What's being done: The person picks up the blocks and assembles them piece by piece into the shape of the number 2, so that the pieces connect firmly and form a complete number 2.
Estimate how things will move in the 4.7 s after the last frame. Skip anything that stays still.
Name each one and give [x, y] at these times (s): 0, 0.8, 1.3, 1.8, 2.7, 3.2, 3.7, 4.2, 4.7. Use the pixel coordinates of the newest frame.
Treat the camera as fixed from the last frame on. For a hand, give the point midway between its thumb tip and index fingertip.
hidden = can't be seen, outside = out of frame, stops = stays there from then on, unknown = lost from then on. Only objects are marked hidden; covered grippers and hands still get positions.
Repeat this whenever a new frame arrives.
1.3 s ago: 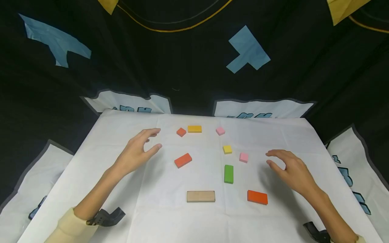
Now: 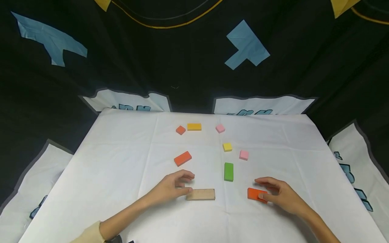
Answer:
long natural wood block: [201, 194] [201, 195] [200, 195] [199, 187] stops
orange-red rectangular block: [257, 195] [257, 195] [258, 194] [255, 196] [232, 189] [229, 187] [224, 187] stops
left hand: [189, 183] [196, 194] [195, 193] [193, 185] stops
right hand: [251, 187] [249, 193] [249, 194] [247, 195] [224, 189] [222, 187] [217, 188] [212, 187] [210, 186]

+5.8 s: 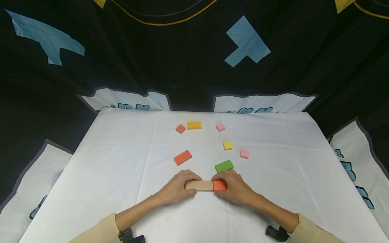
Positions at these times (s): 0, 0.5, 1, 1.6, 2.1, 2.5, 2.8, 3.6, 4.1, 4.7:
orange-red rectangular block: [182, 157] [182, 157] [182, 157] [183, 158] [183, 158] [184, 159] [186, 162] [195, 170] stops
left hand: [194, 185] [194, 185] [180, 157] [179, 156] [179, 157] [180, 159] [182, 162] [192, 169] stops

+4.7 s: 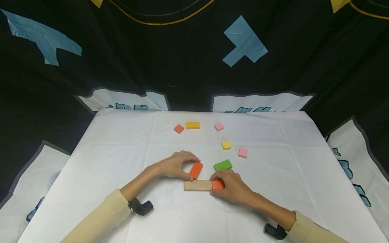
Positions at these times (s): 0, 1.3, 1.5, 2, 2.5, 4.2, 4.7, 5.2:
left hand: [192, 170] [192, 170] [192, 169] [191, 172] [190, 180] unknown
right hand: [207, 187] [206, 187] [206, 187] [206, 187] [206, 187] [218, 167] stops

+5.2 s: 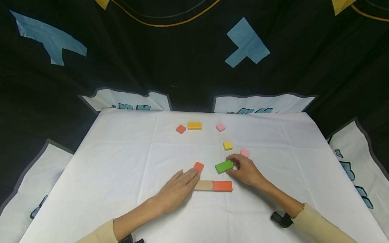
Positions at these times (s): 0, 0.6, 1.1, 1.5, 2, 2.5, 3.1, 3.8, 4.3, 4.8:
green rectangular block: [224, 167] [224, 166] [222, 164] [218, 160] [212, 159] [207, 156] [204, 156] stops
right hand: [222, 166] [219, 166] [217, 164] [213, 159] [207, 157] [203, 156] [200, 156] stops

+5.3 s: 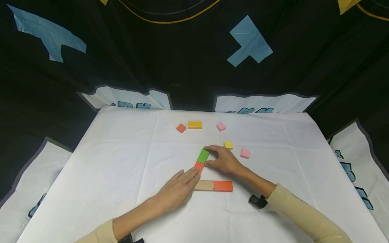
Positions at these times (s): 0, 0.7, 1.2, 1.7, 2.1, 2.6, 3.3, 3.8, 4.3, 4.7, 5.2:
small yellow cube: [229, 145] [229, 145] [229, 145] [229, 145] [229, 145] [228, 145] [228, 145] [223, 144] [214, 144] [211, 144] [209, 143]

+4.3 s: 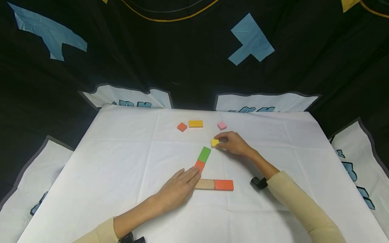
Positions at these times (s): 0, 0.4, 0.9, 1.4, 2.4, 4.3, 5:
right hand: [211, 143] [207, 143] [204, 143] [204, 143] [205, 142] [241, 152] [239, 148]

